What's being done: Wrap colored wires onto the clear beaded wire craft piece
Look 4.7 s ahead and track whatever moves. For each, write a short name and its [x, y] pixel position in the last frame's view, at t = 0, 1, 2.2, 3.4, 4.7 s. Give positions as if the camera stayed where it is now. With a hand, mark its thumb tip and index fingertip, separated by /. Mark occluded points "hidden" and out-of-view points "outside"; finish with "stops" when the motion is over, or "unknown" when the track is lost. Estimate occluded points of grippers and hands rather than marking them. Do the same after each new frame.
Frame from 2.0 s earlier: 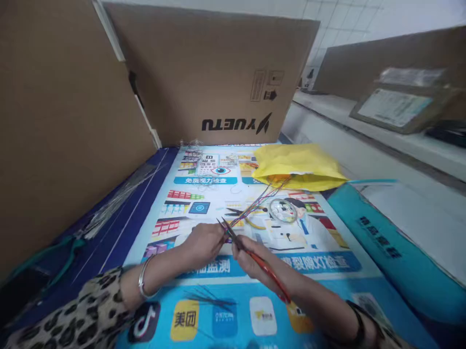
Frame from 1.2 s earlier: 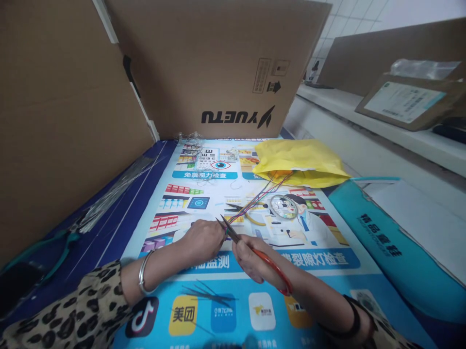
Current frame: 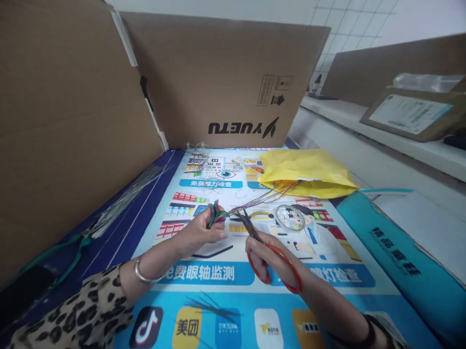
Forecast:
red-handled scissors: [265, 249] [279, 254] [264, 209] [272, 216] [302, 253]
bundle of colored wires: [217, 215] [239, 180] [248, 177] [252, 201] [249, 195]
left hand: [228, 234]/[221, 217] [237, 166]/[241, 178] [244, 169]/[258, 166] [258, 194]/[255, 204] [256, 189]/[250, 205]
right hand: [251, 239]/[251, 253] [260, 238]/[257, 251] [252, 196]/[244, 198] [260, 204]/[253, 214] [297, 261]/[290, 245]

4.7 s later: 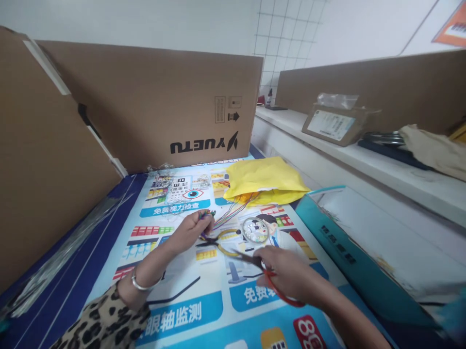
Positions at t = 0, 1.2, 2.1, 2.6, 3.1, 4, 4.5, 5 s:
red-handled scissors: [264, 269] [265, 288] [265, 288] [265, 288] [265, 288] [259, 288] [257, 252] [224, 226]
bundle of colored wires: [208, 221] [202, 210] [213, 216] [212, 217] [209, 215] [200, 194] [200, 194] [204, 197]
left hand: [213, 215]/[211, 231] [202, 202]/[203, 215] [224, 219]/[222, 218] [219, 212]/[221, 214] [209, 207]/[213, 216] [198, 185]/[203, 194] [198, 188]/[205, 195] [200, 193]/[210, 196]
right hand: [261, 278]/[254, 262] [218, 222]/[216, 229] [225, 217]/[223, 223] [224, 223]/[226, 226] [226, 221]/[226, 221] [270, 296]/[253, 287] [245, 247]/[239, 250] [217, 215]/[215, 227]

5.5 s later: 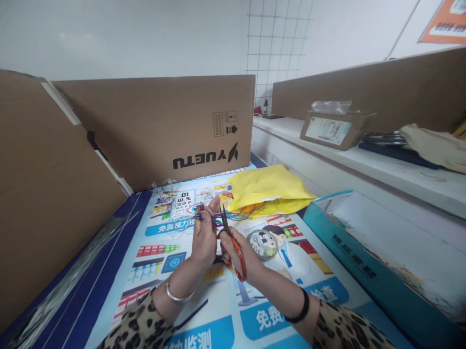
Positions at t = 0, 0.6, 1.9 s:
red-handled scissors: [230, 242] [239, 236] [292, 268]
bundle of colored wires: [208, 214] [221, 220] [224, 219]
left hand: [204, 210]/[215, 202] [223, 215]/[228, 217] [227, 213]/[226, 225]
right hand: [221, 233]/[221, 240] [230, 230]/[229, 237] [286, 273]/[282, 262]

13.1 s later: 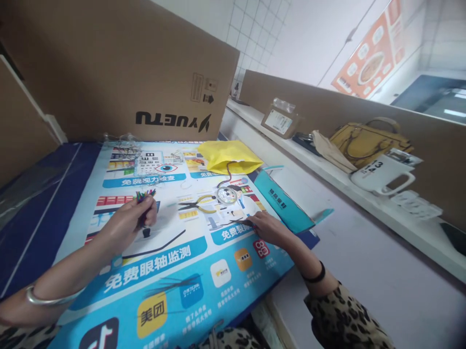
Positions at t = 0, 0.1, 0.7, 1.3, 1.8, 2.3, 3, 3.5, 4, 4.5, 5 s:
bundle of colored wires: [145, 203] [140, 203] [155, 212] [170, 226] [173, 226] [176, 225] [180, 236] [218, 222] [221, 223] stops
bunch of short dark wires: [171, 285] [171, 285] [171, 285] [171, 285] [171, 285] [171, 285] [171, 285] [171, 285] [171, 285] [176, 274] [179, 264]
left hand: [156, 198]/[149, 211] [153, 197]/[145, 209] [165, 212]/[156, 228] [172, 240]/[183, 231] [175, 225]/[176, 231] [171, 222]/[168, 235] [179, 232]/[175, 245] [177, 224]/[173, 236] [178, 233]/[173, 243] [170, 313]/[182, 286] [175, 294]/[175, 295]
right hand: [257, 228]/[246, 223] [258, 228]/[248, 221] [219, 217]/[215, 216] [164, 237]/[162, 221] [176, 218]/[181, 223] [183, 222]/[181, 213] [194, 237]/[185, 234] [222, 221]/[219, 220] [226, 229]/[223, 220] stops

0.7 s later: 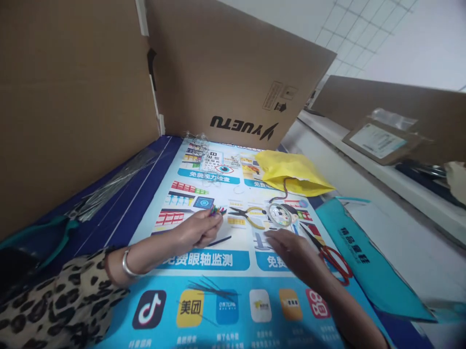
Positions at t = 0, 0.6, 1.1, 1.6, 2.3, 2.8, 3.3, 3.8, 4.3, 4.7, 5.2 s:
bundle of colored wires: [216, 211] [223, 229] [226, 230] [227, 229] [228, 242] [266, 242] [270, 244] [272, 246] [272, 247] [268, 246] [266, 244]
bunch of short dark wires: [213, 290] [213, 290] [213, 290] [213, 290] [213, 290] [213, 290] [213, 290] [217, 279] [221, 270] [224, 263] [220, 260]
left hand: [224, 215]/[213, 227] [222, 244]/[233, 238] [229, 231]/[228, 236] [224, 225]/[218, 236] [229, 238]/[222, 250] [229, 229]/[221, 238] [228, 239]/[220, 246] [206, 320]/[221, 297] [212, 300]/[211, 301] [210, 260]/[213, 260] [215, 253]/[214, 255]
right hand: [273, 240]/[266, 236] [216, 238]/[216, 221] [230, 223]/[233, 229] [235, 230]/[234, 219] [240, 248]/[232, 242] [272, 244]/[267, 241] [275, 255]/[272, 242] [273, 250]/[271, 244] [274, 250]/[271, 244] [274, 247]/[272, 248] [276, 244]/[267, 241]

